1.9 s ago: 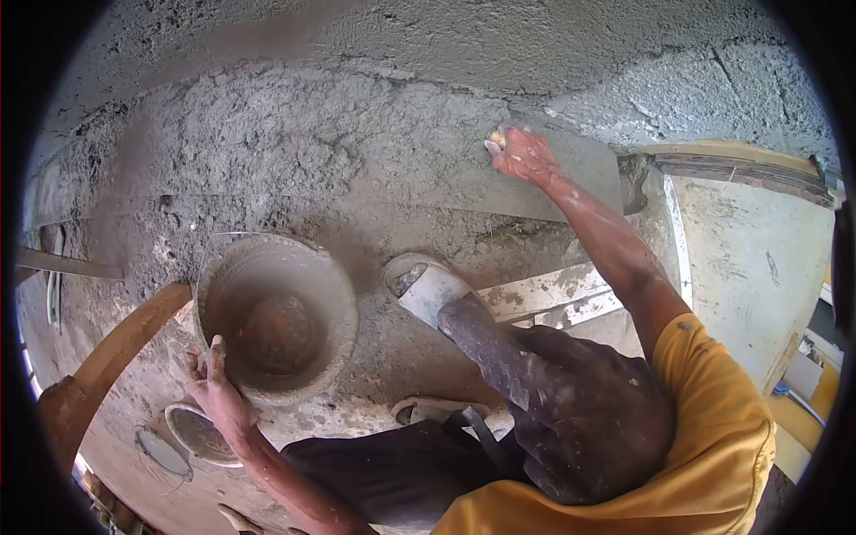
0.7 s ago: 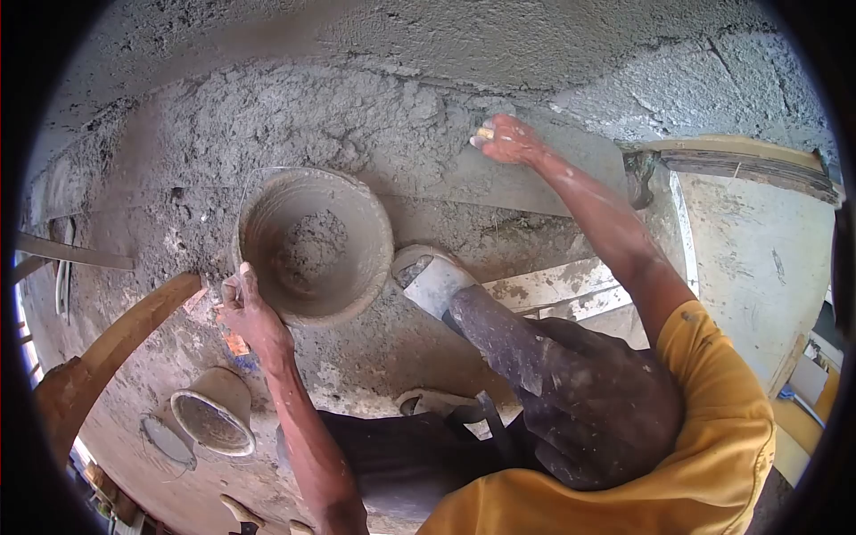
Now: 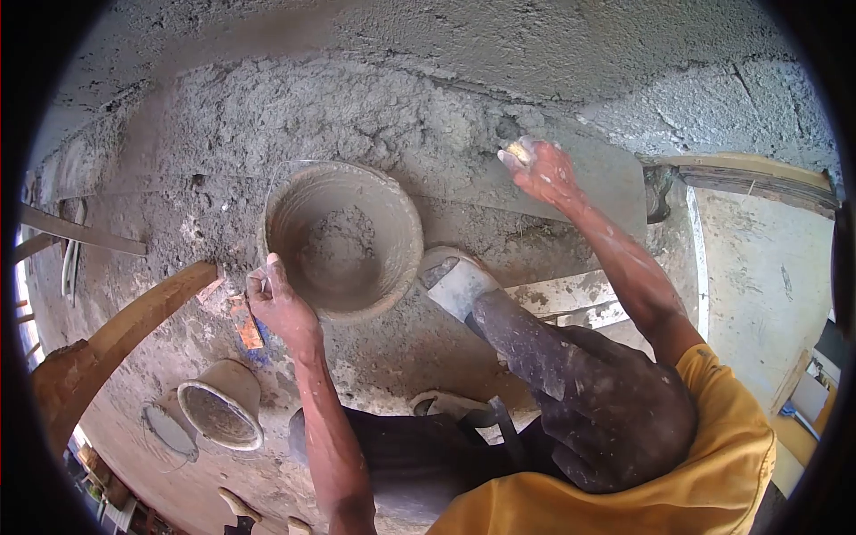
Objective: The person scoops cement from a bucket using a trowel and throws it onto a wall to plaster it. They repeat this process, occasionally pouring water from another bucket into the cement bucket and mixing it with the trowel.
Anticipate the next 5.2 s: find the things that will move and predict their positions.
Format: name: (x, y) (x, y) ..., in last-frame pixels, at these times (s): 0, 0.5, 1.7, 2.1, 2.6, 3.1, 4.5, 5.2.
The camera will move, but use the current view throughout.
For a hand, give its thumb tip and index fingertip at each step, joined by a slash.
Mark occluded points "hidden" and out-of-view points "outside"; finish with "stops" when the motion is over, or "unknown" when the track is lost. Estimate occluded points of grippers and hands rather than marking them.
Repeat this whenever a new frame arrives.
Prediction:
metal trowel with wooden handle: (506, 142) (511, 190) (486, 148) (502, 172) (501, 176) (513, 189) (516, 198) (499, 228)
grey cement bucket with wire handle: (342, 242) (328, 255) (341, 252) (333, 254) (333, 255) (332, 254) (331, 254) (323, 253)
left hand: (272, 257)/(280, 276) (255, 276)/(266, 287) (265, 268)/(275, 287) (261, 277)/(268, 272) (261, 275)/(274, 282) (259, 273)/(272, 275) (260, 278)/(266, 269) (250, 279)/(258, 264)
right hand: (507, 160)/(521, 156) (542, 203)/(549, 197) (512, 175)/(525, 171) (520, 172)/(534, 169) (526, 174)/(543, 194) (540, 182)/(556, 193) (547, 218)/(561, 217) (532, 248)/(544, 246)

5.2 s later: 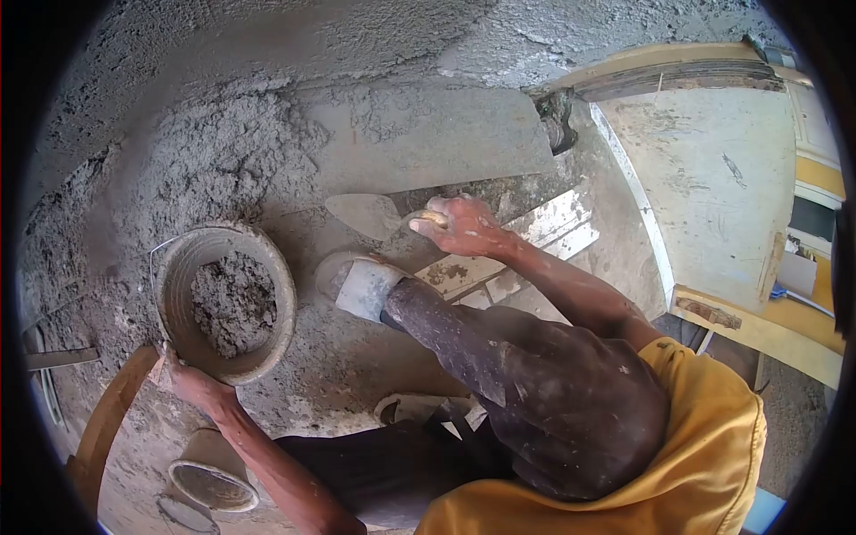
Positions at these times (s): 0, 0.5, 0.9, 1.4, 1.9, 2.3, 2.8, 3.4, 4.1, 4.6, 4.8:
metal trowel with wooden handle: (377, 217) (445, 172) (387, 105) (280, 173) (308, 132) (294, 129) (306, 143) (202, 289) (224, 254) (266, 200) (263, 195)
left hand: (170, 351)/(174, 334) (170, 349)/(177, 334) (170, 350)/(177, 335) (170, 347)/(175, 337) (168, 346)/(186, 354) (164, 345)/(183, 347) (168, 346)/(183, 350) (173, 348)/(190, 350) (237, 495)/(241, 467) (241, 497)/(237, 489) (243, 509)/(234, 503)
right hand: (417, 225)/(435, 217) (476, 177)/(494, 167) (400, 107)/(420, 96) (328, 176)/(350, 145) (321, 133)/(337, 119) (300, 133)/(320, 123) (312, 147)/(332, 136) (252, 286)/(239, 266) (270, 290)/(295, 281) (307, 246)/(328, 245) (302, 243)/(322, 242)

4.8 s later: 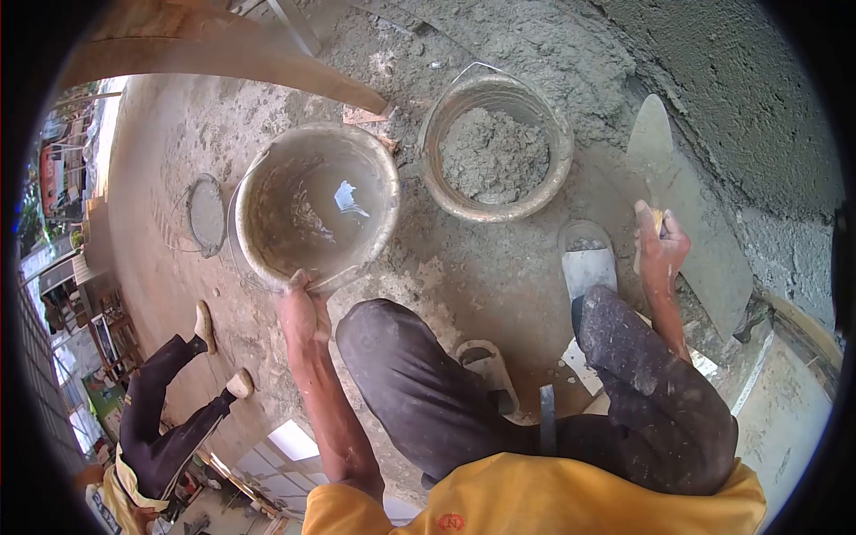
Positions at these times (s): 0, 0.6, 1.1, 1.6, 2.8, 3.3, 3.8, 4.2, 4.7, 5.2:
metal trowel with wooden handle: (651, 155) (656, 165) (657, 170) (653, 171) (643, 196) (634, 139) (568, 111) (517, 171) (497, 163) (455, 214)
grey cement bucket with wire handle: (496, 147) (496, 147) (496, 147) (496, 147) (496, 147) (513, 158) (511, 151) (489, 160) (486, 160) (497, 161)
white water bucket with wire handle: (317, 209) (398, 166) (412, 162) (357, 187) (280, 257) stops
left hand: (304, 272)/(301, 259) (362, 244)/(356, 229) (369, 231)/(367, 219) (337, 268)/(327, 248) (413, 121)/(410, 127) (449, 120)/(449, 133) (439, 164)/(445, 177) (442, 203)/(453, 212) (422, 212)/(422, 216) (299, 255)/(299, 244)
right hand: (640, 205)/(643, 219) (643, 211)/(646, 230) (644, 213)/(647, 237) (643, 214)/(645, 232) (653, 225)/(665, 222) (641, 151)/(652, 153) (635, 157)/(643, 141) (543, 195)/(539, 182) (517, 165)/(521, 161) (585, 289)/(606, 256)

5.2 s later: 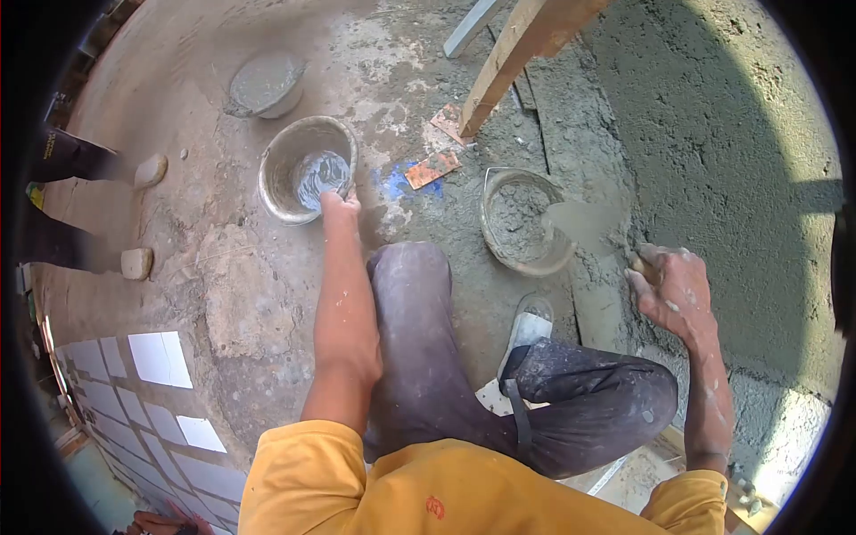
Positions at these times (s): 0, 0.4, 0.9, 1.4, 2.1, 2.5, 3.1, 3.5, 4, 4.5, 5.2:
metal trowel with wooden handle: (598, 233) (648, 219) (668, 206) (670, 214) (652, 205) (652, 207) (625, 223) (584, 214) (580, 254) (596, 240) (602, 235)
white water bucket with wire handle: (309, 169) (377, 157) (511, 172) (525, 182) (487, 172) (476, 175) (328, 154) stops
left hand: (325, 182)/(328, 174) (371, 206)/(371, 204) (473, 217)/(469, 209) (491, 222)/(486, 207) (457, 221)/(443, 204) (447, 218)/(433, 201) (326, 185)/(332, 180) (455, 177)/(449, 177) (494, 183)/(485, 190) (503, 175)/(491, 196) (498, 175)/(493, 192)
right hand: (640, 279)/(649, 271) (665, 267)/(673, 272) (679, 255)/(682, 258) (681, 264)/(682, 266) (665, 255)/(666, 256) (665, 257)/(665, 258) (645, 270)/(652, 270) (609, 251)/(619, 245) (613, 292)/(620, 279) (622, 295)/(630, 284) (620, 286)/(631, 279)

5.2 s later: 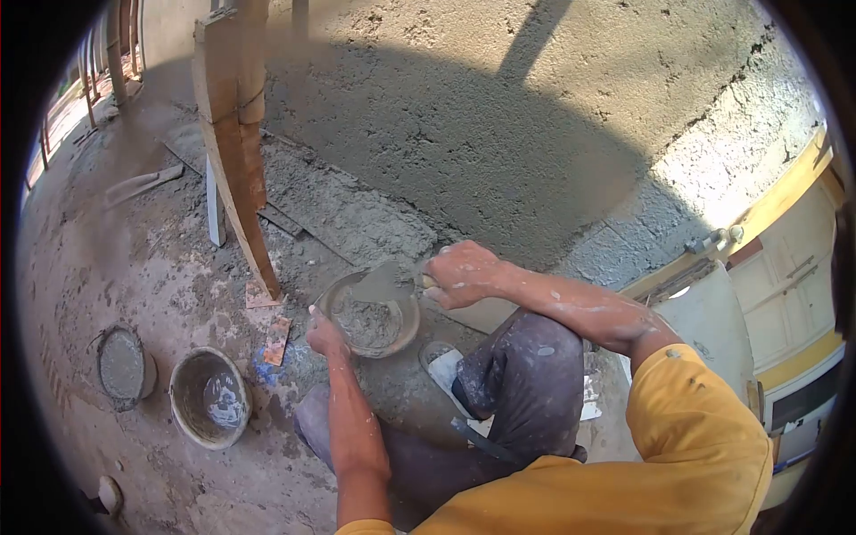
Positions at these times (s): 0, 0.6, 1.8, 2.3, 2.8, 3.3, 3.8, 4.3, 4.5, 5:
metal trowel with wooden handle: (392, 281) (445, 278) (411, 315) (389, 297) (366, 279) (363, 282) (369, 283) (399, 327) (397, 312) (374, 306)
grey cement bucket with wire handle: (369, 313) (371, 314) (375, 322) (373, 331) (377, 322) (378, 319) (375, 318) (367, 319) stops
left hand: (312, 306)/(322, 318) (312, 303)/(324, 318) (327, 309)/(341, 319) (317, 324)/(326, 323) (321, 321)/(332, 321) (319, 315)/(327, 320) (316, 319)/(331, 327) (315, 314)/(331, 326) stops
right hand: (435, 295)/(441, 281) (477, 294)/(483, 283) (409, 313)/(411, 303) (401, 277)/(397, 271) (389, 270)/(389, 261) (380, 275)/(383, 266) (391, 277)/(388, 268) (403, 331)/(414, 326) (407, 308)/(416, 303) (393, 298)/(395, 292)

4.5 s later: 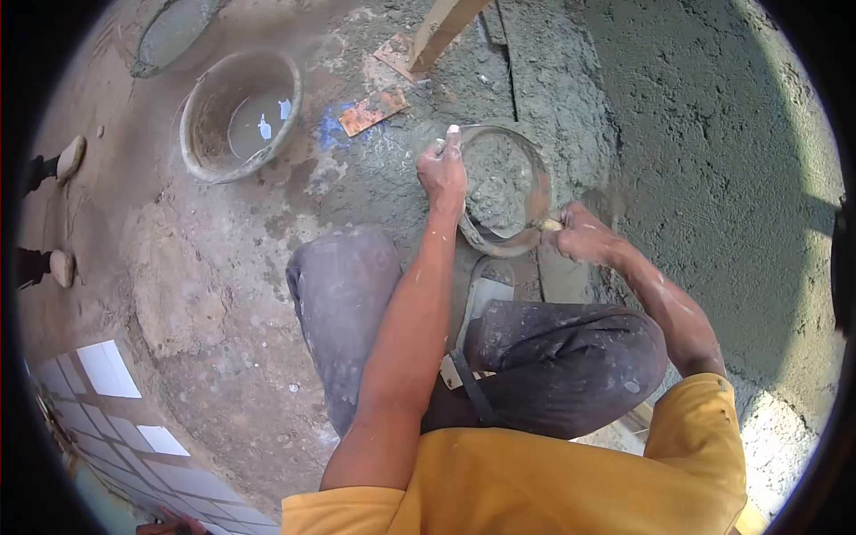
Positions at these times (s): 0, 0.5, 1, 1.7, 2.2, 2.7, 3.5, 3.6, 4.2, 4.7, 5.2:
metal trowel with wooden handle: (535, 225) (524, 196) (534, 161) (549, 149) (506, 181) (543, 149) (533, 188) (534, 181) (517, 173) (533, 196) (527, 221)
right hand: (548, 234)/(559, 239) (552, 214)/(558, 209) (590, 196)/(589, 191) (590, 188)/(592, 182) (577, 198)/(575, 190) (582, 178)/(584, 179) (568, 214)/(579, 212) (551, 220)/(564, 215) (564, 204)/(568, 198) (557, 220)/(563, 216) (534, 235)/(546, 230)

